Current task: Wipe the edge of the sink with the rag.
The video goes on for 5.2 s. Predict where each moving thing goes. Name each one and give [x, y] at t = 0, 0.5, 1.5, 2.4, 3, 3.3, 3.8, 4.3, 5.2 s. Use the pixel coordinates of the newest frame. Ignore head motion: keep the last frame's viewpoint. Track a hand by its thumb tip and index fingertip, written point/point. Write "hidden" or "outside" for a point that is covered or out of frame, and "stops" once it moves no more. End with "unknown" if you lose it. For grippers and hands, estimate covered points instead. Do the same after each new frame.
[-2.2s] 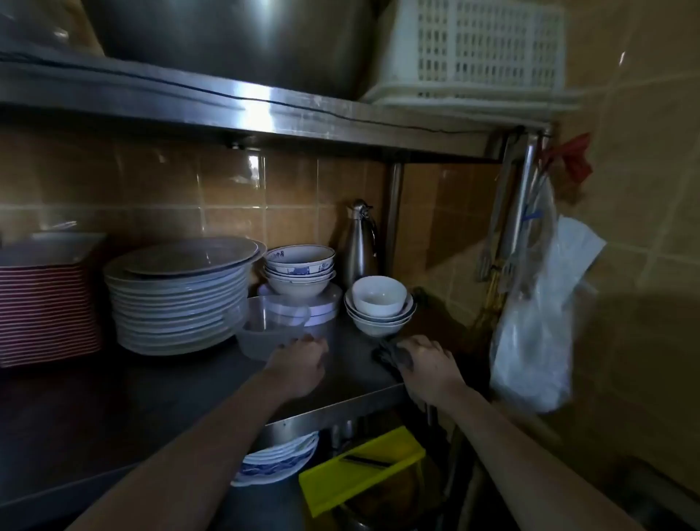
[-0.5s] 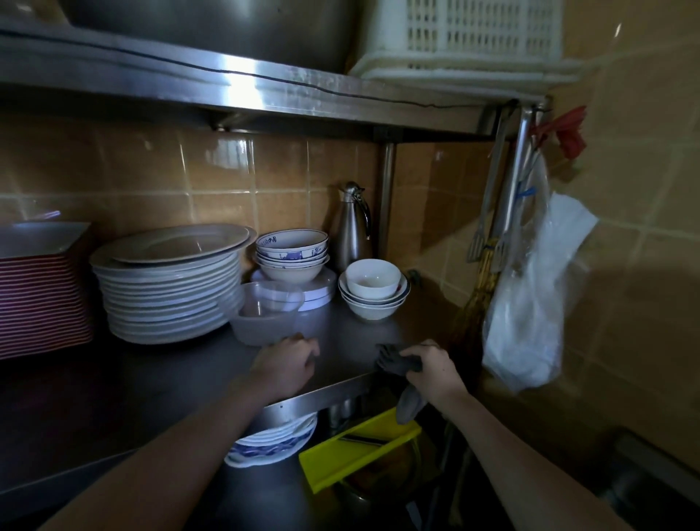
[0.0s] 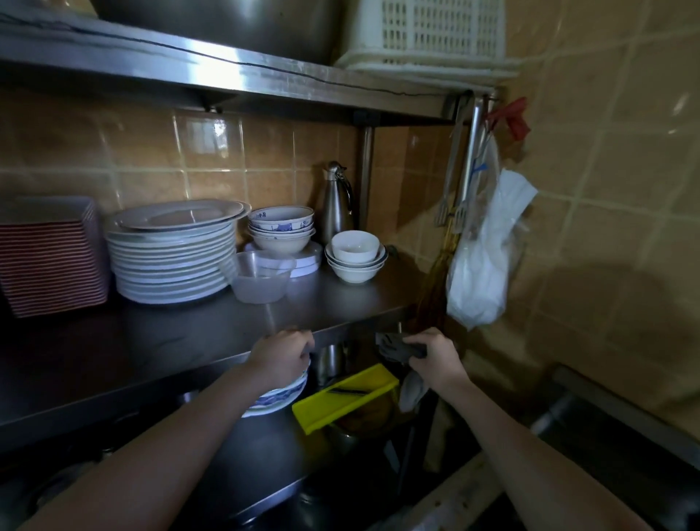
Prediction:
dark gray rag: [402, 356] [448, 416] outside [425, 527] [425, 529] [426, 523] [469, 481] [482, 478] [514, 450]
left hand: [309, 349]/[312, 342] [331, 419]/[337, 406] [384, 526]/[388, 510] outside/[386, 524] outside/[382, 521] outside/[387, 525] [420, 518]/[414, 497] [442, 504]/[434, 481] [470, 483]/[465, 467]
right hand: [416, 357]/[402, 340] [465, 430]/[451, 403] outside/[463, 516] outside/[421, 517] outside/[420, 525] outside/[425, 515] [475, 492]/[468, 471] [488, 489]/[483, 468] [518, 456]/[510, 440]

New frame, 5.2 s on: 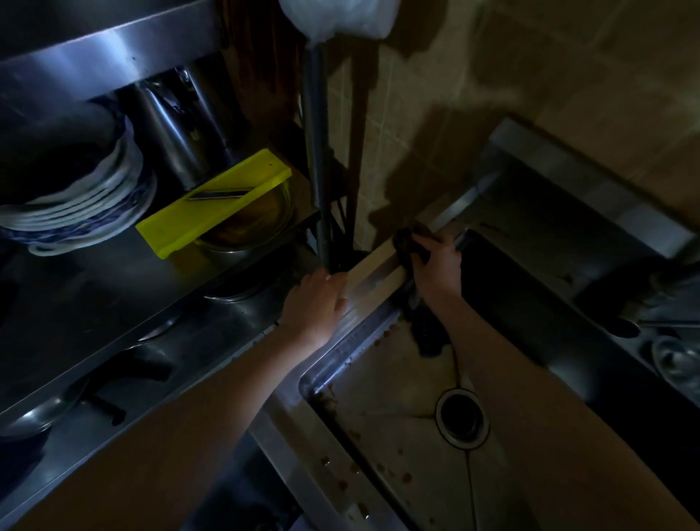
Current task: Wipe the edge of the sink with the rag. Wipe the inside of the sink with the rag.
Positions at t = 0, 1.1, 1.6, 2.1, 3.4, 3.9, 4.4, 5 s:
dark gray rag: [413, 245] [364, 277] [427, 226] [410, 241] [526, 231] [509, 231] [557, 262] [570, 268]
left hand: [346, 296]/[345, 277] [346, 296]/[331, 267] [355, 285]/[349, 256] [381, 275]/[376, 252] [423, 232]/[430, 222] [434, 234]/[449, 216] [439, 242]/[450, 224] [443, 237]/[453, 220]
right hand: [416, 253]/[411, 233] [369, 290]/[360, 270] [432, 228]/[426, 212] [416, 251]/[410, 230] [518, 247]/[523, 231] [503, 236]/[507, 222] [548, 281]/[555, 259] [542, 297]/[565, 272]

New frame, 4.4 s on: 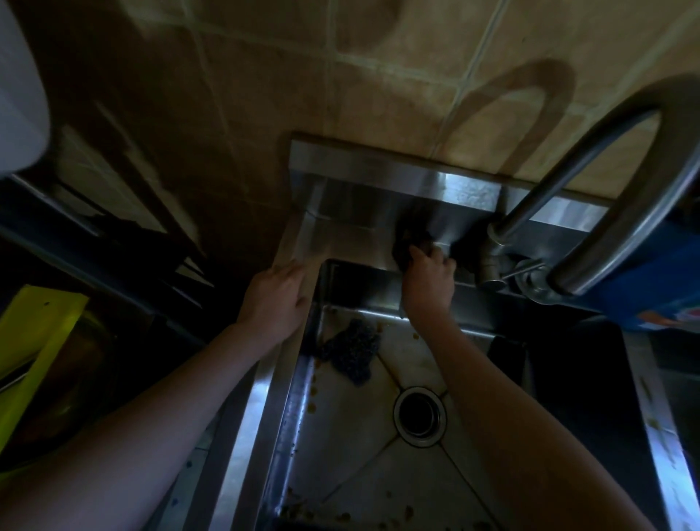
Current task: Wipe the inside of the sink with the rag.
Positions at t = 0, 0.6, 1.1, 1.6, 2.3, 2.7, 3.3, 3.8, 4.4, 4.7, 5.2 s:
dark gray rag: [416, 249] [428, 247] [373, 252] [422, 251] [408, 258] [406, 251] [378, 246] [391, 252] [390, 252] [424, 261] [338, 253]
left hand: [305, 296]/[305, 270] [306, 290]/[306, 265] [303, 292]/[304, 267] [304, 291]/[304, 266] [303, 293]/[303, 273] [301, 292]/[303, 276] [299, 293]/[302, 280] [286, 307]/[297, 280] [249, 347]/[253, 318] [255, 351]/[260, 318] [246, 363]/[251, 329]
right hand: [419, 271]/[413, 246] [422, 286]/[426, 252] [374, 276]/[364, 247] [423, 274]/[423, 249] [415, 264]/[406, 253] [417, 273]/[420, 241] [370, 250]/[386, 232] [384, 270]/[392, 240] [384, 269]/[392, 240] [424, 273]/[431, 246] [341, 270]/[335, 242]

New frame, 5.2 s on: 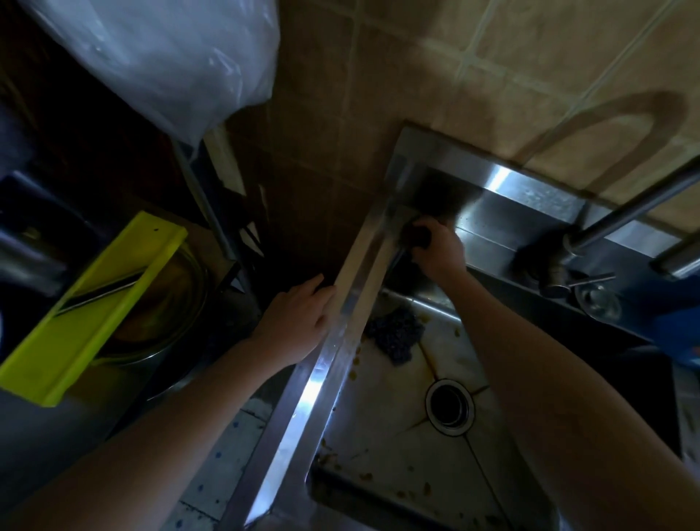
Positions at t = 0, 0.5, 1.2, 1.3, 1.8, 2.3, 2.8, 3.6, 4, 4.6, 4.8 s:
dark gray rag: [417, 235] [369, 275] [316, 407] [308, 426] [276, 512] outside outside outside outside outside outside
left hand: [331, 307]/[337, 281] [316, 317]/[320, 286] [263, 424]/[267, 383] [253, 452]/[254, 407] [228, 513]/[237, 471] outside/[271, 485] outside/[326, 501] outside/[340, 500] outside/[340, 499] outside/[375, 528] outside
right hand: [417, 251]/[415, 225] [368, 298]/[363, 269] [319, 426]/[306, 397] [312, 446]/[298, 417] outside/[269, 519] outside outside outside outside outside outside

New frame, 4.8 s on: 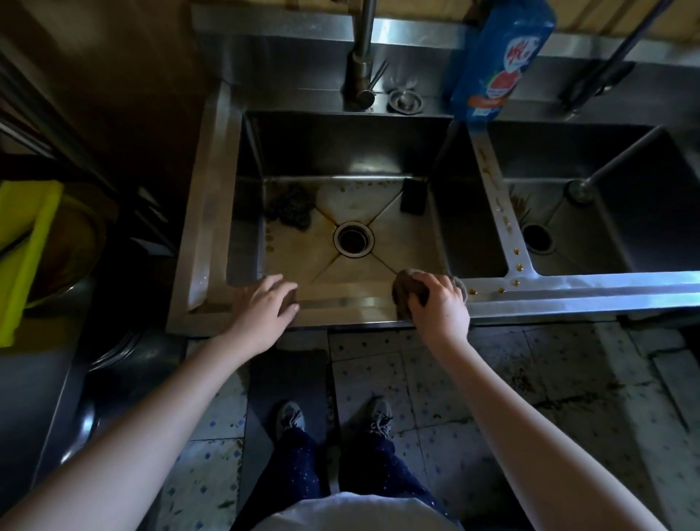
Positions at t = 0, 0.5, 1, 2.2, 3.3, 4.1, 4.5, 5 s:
dark gray rag: [419, 291] [341, 290] [276, 290] [442, 286] [482, 289] [518, 284] [525, 262] [516, 257]
left hand: [297, 303]/[295, 284] [264, 303]/[264, 282] [227, 297]/[232, 275] [352, 303]/[341, 281] [429, 306]/[418, 274] [485, 291]/[463, 265] [493, 288]/[463, 272] [492, 289]/[461, 272]
right hand: [414, 297]/[415, 273] [328, 299]/[326, 279] [277, 304]/[265, 284] [434, 296]/[426, 281] [480, 299]/[470, 284] [529, 296]/[515, 285] [532, 271]/[515, 265] [521, 263]/[507, 256]

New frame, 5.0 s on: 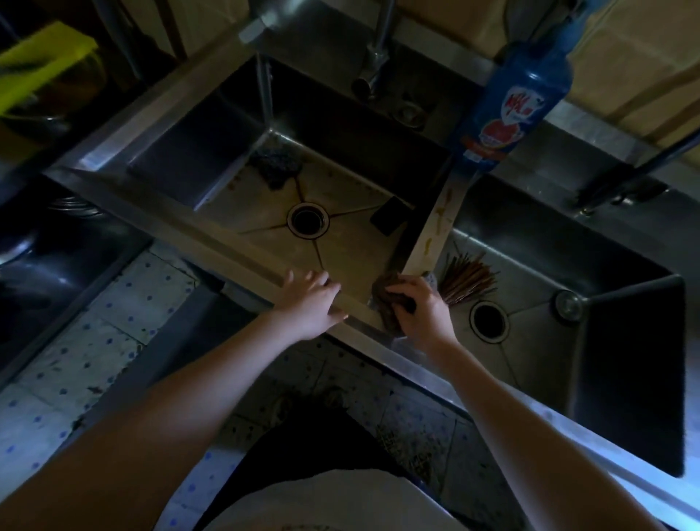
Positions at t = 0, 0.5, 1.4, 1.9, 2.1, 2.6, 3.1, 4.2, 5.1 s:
dark gray rag: [396, 297] [413, 260] [433, 218] [433, 209] [419, 239] [441, 187] [422, 238] [399, 266] [363, 288]
left hand: [349, 311]/[341, 282] [359, 304]/[347, 278] [370, 300]/[355, 285] [364, 295]/[349, 281] [369, 294]/[353, 281] [363, 295]/[347, 283] [385, 291]/[367, 278] [344, 280]/[328, 268] [253, 262]/[254, 243]
right hand: [397, 305]/[387, 291] [418, 264]/[406, 253] [437, 220]/[426, 208] [434, 214]/[423, 198] [421, 247]/[409, 233] [444, 185]/[435, 164] [425, 246]/[413, 231] [401, 276]/[388, 258] [362, 287]/[353, 276]

